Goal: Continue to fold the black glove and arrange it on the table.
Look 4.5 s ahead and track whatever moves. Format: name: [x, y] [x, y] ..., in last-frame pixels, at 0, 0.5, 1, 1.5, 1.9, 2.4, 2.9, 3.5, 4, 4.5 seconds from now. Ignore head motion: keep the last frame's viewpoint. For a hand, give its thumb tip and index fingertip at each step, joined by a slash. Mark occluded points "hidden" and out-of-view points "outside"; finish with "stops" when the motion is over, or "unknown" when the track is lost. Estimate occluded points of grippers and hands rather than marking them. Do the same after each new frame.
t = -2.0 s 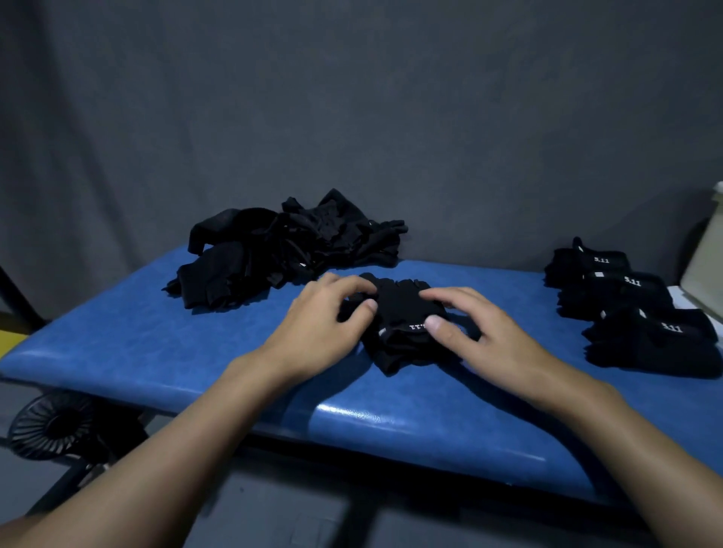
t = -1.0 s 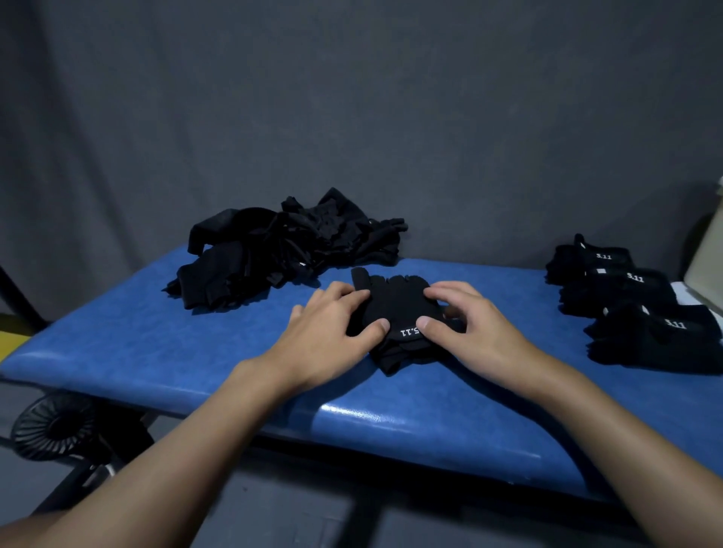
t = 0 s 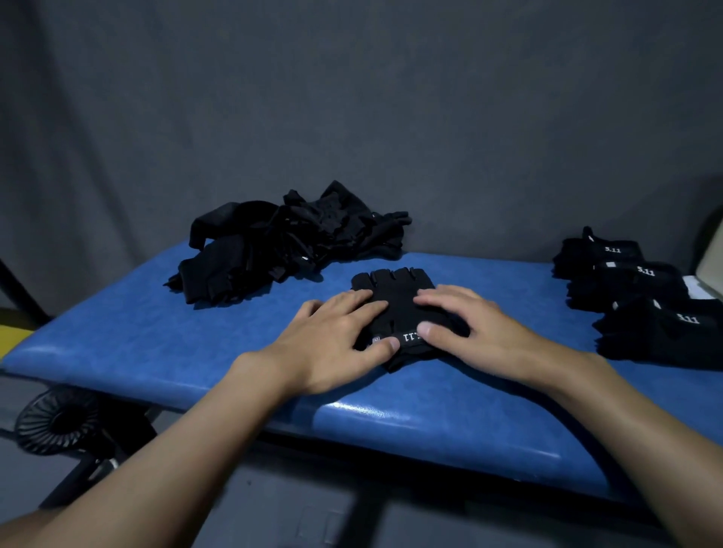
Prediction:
left hand: [394, 339]/[386, 295] [405, 374]/[401, 301] [400, 346]/[398, 306] [400, 344]/[406, 311] [396, 320]/[400, 312] [400, 310]/[382, 321] [400, 292]/[389, 273] [395, 282]/[384, 262] [394, 296]/[394, 284] [395, 317]/[386, 298]
right hand: [418, 324]/[409, 296] [418, 335]/[409, 301] [437, 361]/[413, 326] [434, 346]/[414, 325] [440, 340]/[418, 309] [428, 336]/[423, 301] [425, 309]/[428, 272] [422, 300]/[424, 273] [416, 311]/[415, 285] [413, 321]/[410, 288]

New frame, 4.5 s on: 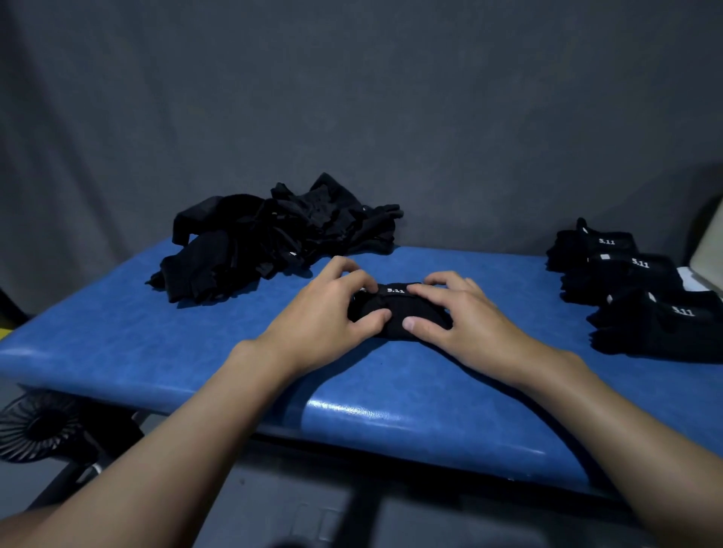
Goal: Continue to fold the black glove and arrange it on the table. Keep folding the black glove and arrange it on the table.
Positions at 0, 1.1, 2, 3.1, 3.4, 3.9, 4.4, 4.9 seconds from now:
black fingerless glove pair: [398, 311] [448, 342] [691, 397] [676, 391] [675, 392] [675, 389] [692, 383] [677, 383]
left hand: [386, 314]/[377, 294] [443, 347]/[426, 324] outside/[704, 370] outside/[700, 364] outside/[698, 366] outside/[700, 367] outside outside/[716, 345]
right hand: [404, 317]/[402, 283] [461, 367]/[453, 311] outside outside outside outside outside outside

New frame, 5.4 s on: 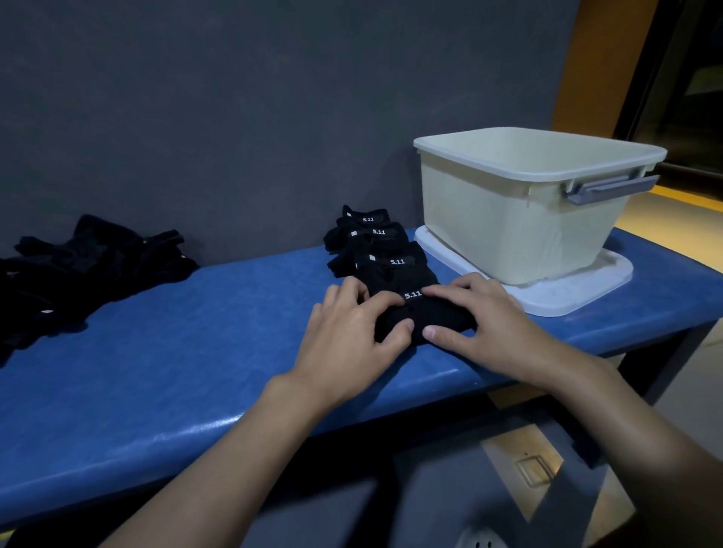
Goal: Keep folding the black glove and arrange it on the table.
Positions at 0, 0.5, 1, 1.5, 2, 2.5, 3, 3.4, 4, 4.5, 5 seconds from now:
black fingerless glove pair: [419, 316] [417, 316] [419, 310] [420, 309] [389, 301] [390, 308] stops
black fingerless glove: [18, 279] [18, 279] [18, 279] [18, 279] [18, 279] [18, 279] [18, 279] outside outside [45, 272] [157, 316]
left hand: [410, 320]/[402, 298] [410, 319]/[402, 296] [409, 318]/[405, 286] [408, 318]/[405, 277] [341, 306]/[336, 271] outside/[9, 320] outside outside outside [43, 268]/[28, 261] [125, 299]/[132, 293]
right hand: [422, 326]/[419, 283] [417, 323]/[418, 279] [423, 320]/[422, 273] [424, 317]/[423, 266] [366, 298]/[361, 255] [95, 341]/[91, 319] outside outside outside [124, 254]/[109, 247] [210, 295]/[184, 296]

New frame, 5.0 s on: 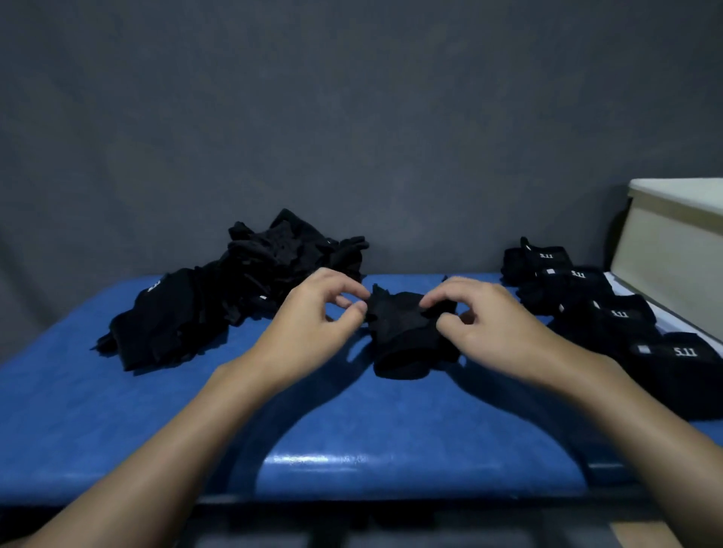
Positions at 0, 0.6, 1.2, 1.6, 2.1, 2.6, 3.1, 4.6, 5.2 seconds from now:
black fingerless glove: [407, 330] [409, 338] [398, 351] [397, 351] [397, 347] [394, 350] [393, 349] [378, 352] [380, 332]
left hand: [361, 303]/[372, 300] [397, 344]/[388, 356] [392, 364]/[387, 317] [387, 368]/[382, 322] [387, 368]/[381, 321] [386, 369]/[377, 327] [386, 368]/[372, 315] [350, 330]/[352, 300] [179, 292]/[178, 273]
right hand: [441, 315]/[418, 312] [421, 334]/[413, 310] [399, 330]/[399, 303] [400, 327]/[408, 317] [403, 318]/[394, 297] [391, 317]/[384, 304] [400, 325]/[393, 301] [372, 340]/[365, 313] [233, 326]/[220, 303]

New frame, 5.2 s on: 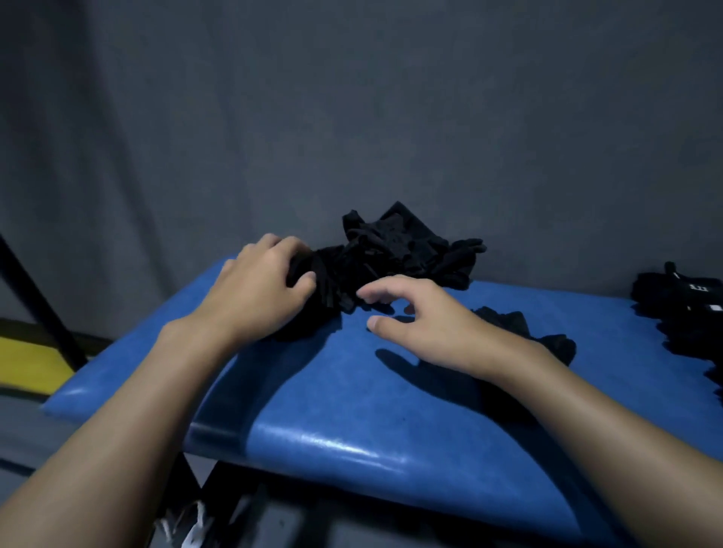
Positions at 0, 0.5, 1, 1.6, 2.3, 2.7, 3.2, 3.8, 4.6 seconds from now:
black fingerless glove: [302, 296] [295, 299] [306, 299] [329, 300] [374, 301] [387, 276] [402, 267] [451, 268] [529, 348]
black fingerless glove: hidden hidden hidden hidden [341, 364] [386, 352] [406, 355] [398, 351] [395, 344]
left hand: [312, 273]/[308, 255] [277, 296]/[277, 271] [297, 294]/[300, 262] [317, 279]/[330, 246] [375, 268]/[372, 265] [371, 233]/[360, 233] [368, 226]/[359, 211] [419, 255]/[427, 210] [494, 344]/[490, 326]
right hand: [365, 315]/[352, 290] [323, 306]/[314, 288] [330, 314]/[322, 286] [367, 289]/[337, 266] [417, 303]/[388, 278] [420, 299]/[406, 262] [439, 272]/[441, 221] [482, 286]/[482, 236] [549, 344]/[550, 316]

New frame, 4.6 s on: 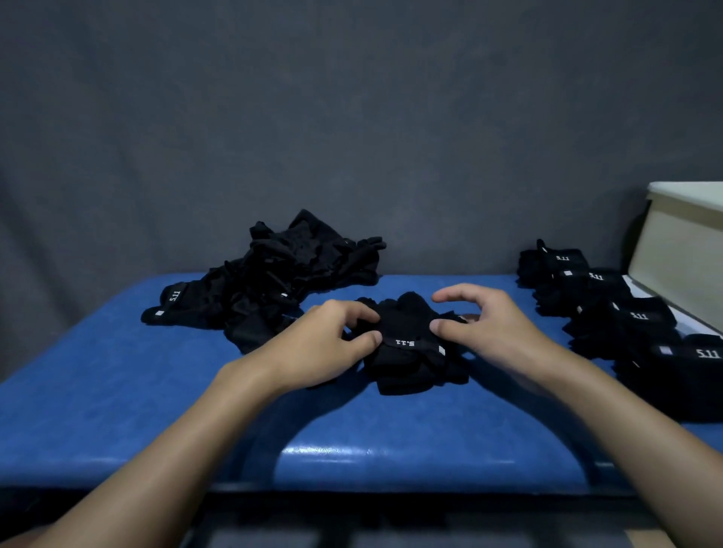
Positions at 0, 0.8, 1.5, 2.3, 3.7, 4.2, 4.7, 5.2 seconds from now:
left hand: [380, 330]/[380, 314] [398, 341]/[387, 301] [388, 332]/[382, 302] [391, 327]/[381, 306] [422, 370]/[409, 334] [412, 358]/[411, 350] [418, 347]/[412, 344] [423, 367]/[404, 328]
right hand: [426, 323]/[427, 298] [434, 319]/[436, 294] [446, 323]/[435, 310] [443, 314]/[425, 311] [451, 328]/[448, 314] [456, 306]/[450, 304] [443, 312]/[438, 301] [427, 339]/[416, 315]

